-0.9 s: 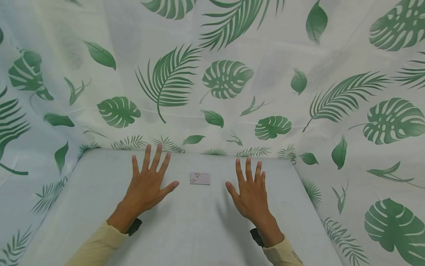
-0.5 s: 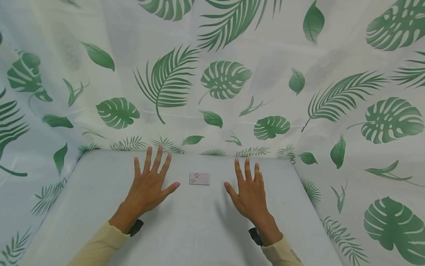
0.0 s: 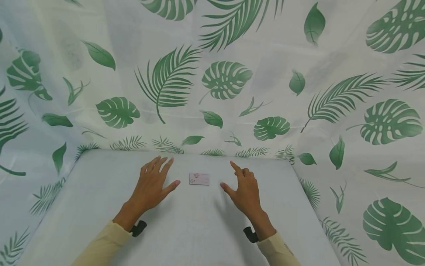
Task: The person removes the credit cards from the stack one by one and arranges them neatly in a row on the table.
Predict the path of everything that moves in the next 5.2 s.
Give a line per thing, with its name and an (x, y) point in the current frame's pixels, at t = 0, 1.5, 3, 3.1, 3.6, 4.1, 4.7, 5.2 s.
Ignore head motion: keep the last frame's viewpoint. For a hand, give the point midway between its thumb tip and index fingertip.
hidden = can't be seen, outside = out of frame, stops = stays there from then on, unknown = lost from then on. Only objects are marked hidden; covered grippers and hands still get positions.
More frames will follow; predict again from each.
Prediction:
pink patterned credit card: (199, 179) (200, 179) (189, 182) (188, 182) (176, 187) (164, 191) (149, 194) (139, 198)
left hand: (184, 170) (199, 177) (190, 182) (188, 183) (176, 187) (164, 191) (149, 194) (139, 198)
right hand: (233, 173) (214, 178) (204, 183) (202, 183) (191, 187) (179, 191) (165, 194) (156, 198)

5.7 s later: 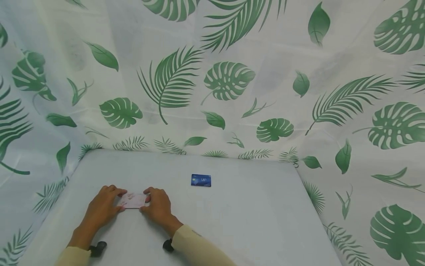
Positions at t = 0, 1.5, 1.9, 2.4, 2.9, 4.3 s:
left hand: (133, 200) (152, 190) (164, 187) (176, 183) (187, 181) (202, 180)
right hand: (151, 200) (166, 195) (181, 190) (194, 187) (205, 183) (215, 181)

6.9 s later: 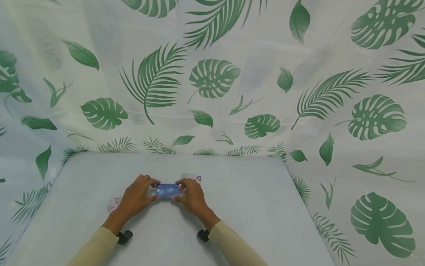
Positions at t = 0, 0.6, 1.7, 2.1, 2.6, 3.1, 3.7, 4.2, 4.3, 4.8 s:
blue credit card: (167, 191) (159, 196) (149, 202) (148, 203) (149, 203) (153, 205) stops
left hand: (167, 190) (159, 196) (149, 201) (149, 201) (150, 200) (157, 194) (171, 188) (178, 183) (180, 183) (186, 180)
right hand: (182, 190) (174, 195) (166, 201) (166, 202) (167, 201) (173, 196) (187, 189) (194, 186) (196, 185) (202, 181)

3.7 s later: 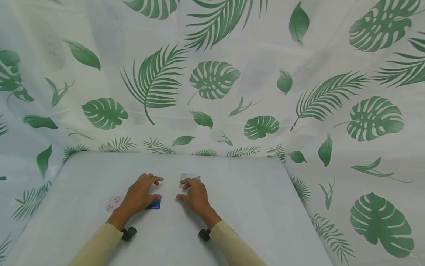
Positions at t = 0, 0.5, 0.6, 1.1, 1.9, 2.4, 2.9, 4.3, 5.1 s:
white credit card with dark emblem: (190, 177) (190, 177) (190, 177) (190, 177) (191, 179) (191, 179) (191, 178) (189, 180) (185, 186)
left hand: (170, 188) (178, 183) (180, 183) (186, 180) (191, 179) (192, 179) (192, 178) (189, 181) (185, 187)
right hand: (186, 189) (194, 186) (195, 185) (202, 182) (205, 179) (205, 179) (204, 179) (202, 181) (199, 187)

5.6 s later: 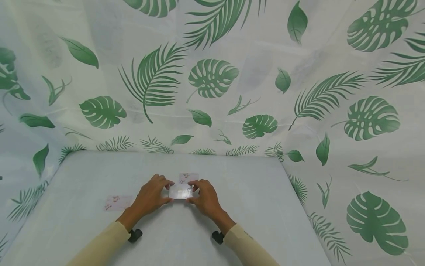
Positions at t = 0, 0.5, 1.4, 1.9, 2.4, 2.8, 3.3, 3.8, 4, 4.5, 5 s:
white credit card with dark emblem: (181, 191) (179, 196) (177, 198) stops
left hand: (181, 192) (179, 197) (177, 199) (177, 199) (177, 199) (177, 198) (181, 191) (185, 186) (187, 184) (188, 180) (190, 178)
right hand: (195, 192) (193, 196) (192, 199) (192, 200) (193, 200) (194, 197) (198, 190) (202, 185) (203, 184) (204, 181) (204, 179)

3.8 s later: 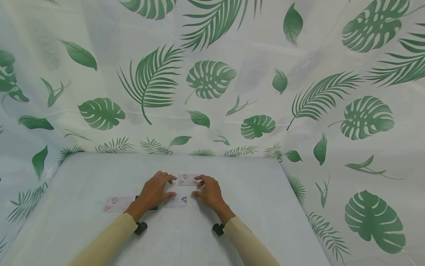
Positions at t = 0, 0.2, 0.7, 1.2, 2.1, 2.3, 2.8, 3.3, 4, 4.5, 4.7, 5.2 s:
pink patterned credit card: (188, 180) (188, 180) (188, 180) (188, 180) (189, 179) (189, 179) (189, 178) (190, 177) (193, 179) (194, 181) (195, 182) (197, 187)
left hand: (184, 186) (186, 185) (187, 181) (189, 179) (190, 178) (190, 178) (191, 177) (191, 178) (194, 179) (195, 182) (195, 183) (197, 188)
right hand: (201, 185) (202, 184) (203, 181) (203, 179) (202, 179) (202, 179) (202, 177) (203, 177) (206, 179) (208, 181) (209, 182) (211, 187)

